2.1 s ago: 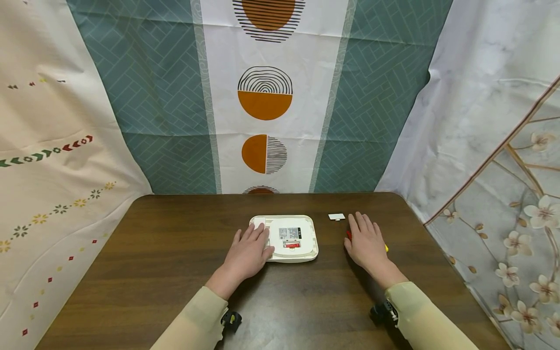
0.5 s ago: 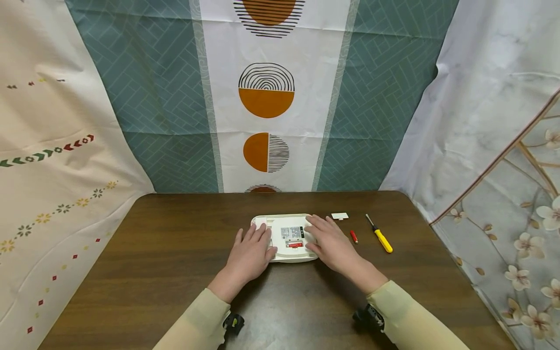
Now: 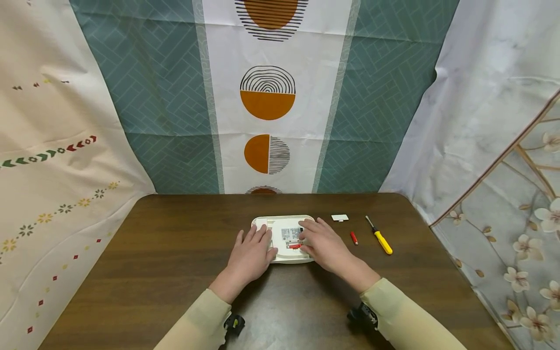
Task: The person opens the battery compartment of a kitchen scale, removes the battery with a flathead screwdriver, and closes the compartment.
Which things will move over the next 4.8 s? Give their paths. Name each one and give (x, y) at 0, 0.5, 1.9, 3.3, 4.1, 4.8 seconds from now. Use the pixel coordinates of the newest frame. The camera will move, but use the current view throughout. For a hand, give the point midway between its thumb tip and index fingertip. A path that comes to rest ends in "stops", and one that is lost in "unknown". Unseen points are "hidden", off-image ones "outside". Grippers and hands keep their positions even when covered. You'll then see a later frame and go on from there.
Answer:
red battery: (295, 247) (296, 247) (297, 247) (316, 234) (333, 233) (342, 234)
right hand: (299, 247) (300, 250) (301, 250) (320, 242) (337, 241) (347, 240)

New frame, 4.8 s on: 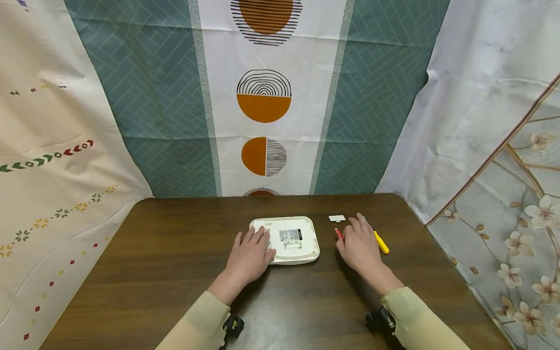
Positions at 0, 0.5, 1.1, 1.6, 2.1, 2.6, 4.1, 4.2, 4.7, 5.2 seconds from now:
right hand: (344, 240) (344, 239) (344, 239) (344, 240) (342, 239) (339, 228) (341, 217) (341, 218) (339, 220) (337, 222)

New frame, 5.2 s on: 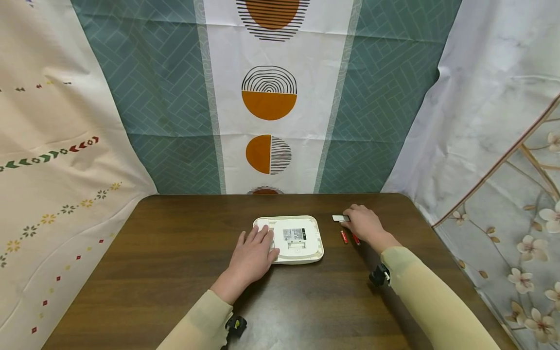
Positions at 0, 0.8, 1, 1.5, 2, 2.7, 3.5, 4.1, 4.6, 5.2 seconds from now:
white battery compartment cover: (340, 218) (341, 219) (341, 219) (336, 219) (327, 222) (313, 231) (298, 242) stops
right hand: (342, 222) (342, 223) (341, 222) (337, 222) (326, 225) (312, 235) (298, 247) stops

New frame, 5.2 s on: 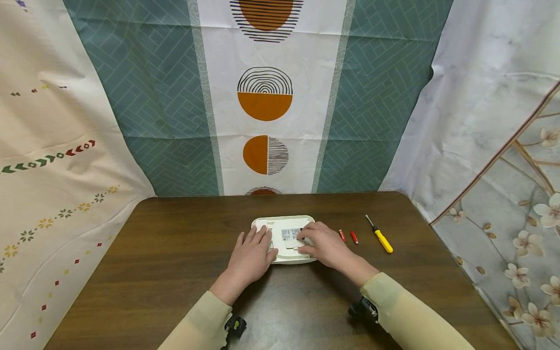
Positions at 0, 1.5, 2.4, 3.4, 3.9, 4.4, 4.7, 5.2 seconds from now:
right hand: (295, 248) (300, 234) (301, 235) (302, 248) (303, 249) (305, 248) (305, 244) (306, 231)

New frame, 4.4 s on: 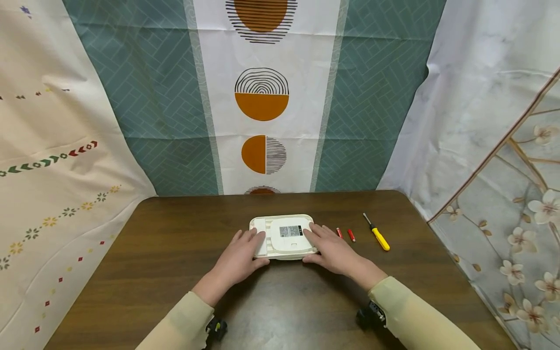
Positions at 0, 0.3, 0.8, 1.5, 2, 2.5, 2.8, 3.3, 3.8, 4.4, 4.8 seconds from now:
pale green and white kitchen scale: (283, 237) (284, 235) (285, 229) (284, 225) (285, 226) (285, 226) (284, 228) (283, 239) (282, 245) stops
left hand: (264, 248) (264, 244) (260, 233) (256, 215) (258, 211) (258, 211) (258, 211) (257, 220) stops
right hand: (302, 246) (302, 242) (302, 229) (307, 217) (311, 215) (311, 213) (311, 213) (307, 223) (301, 231) (303, 235) (306, 262)

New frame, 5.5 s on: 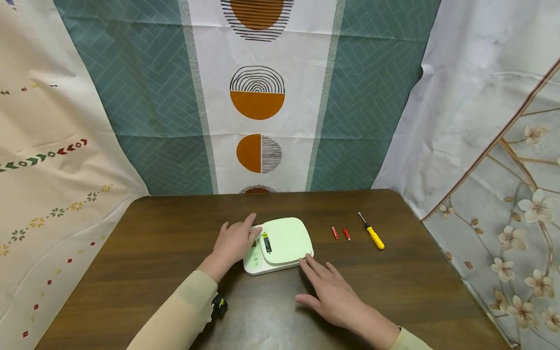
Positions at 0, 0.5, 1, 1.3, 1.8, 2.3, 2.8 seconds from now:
left hand: (255, 223) (256, 224) (256, 225) (256, 225) (257, 227) (260, 233) (265, 242)
right hand: (295, 280) (289, 276) (285, 270) (287, 260) (293, 238) (293, 228) (293, 224)

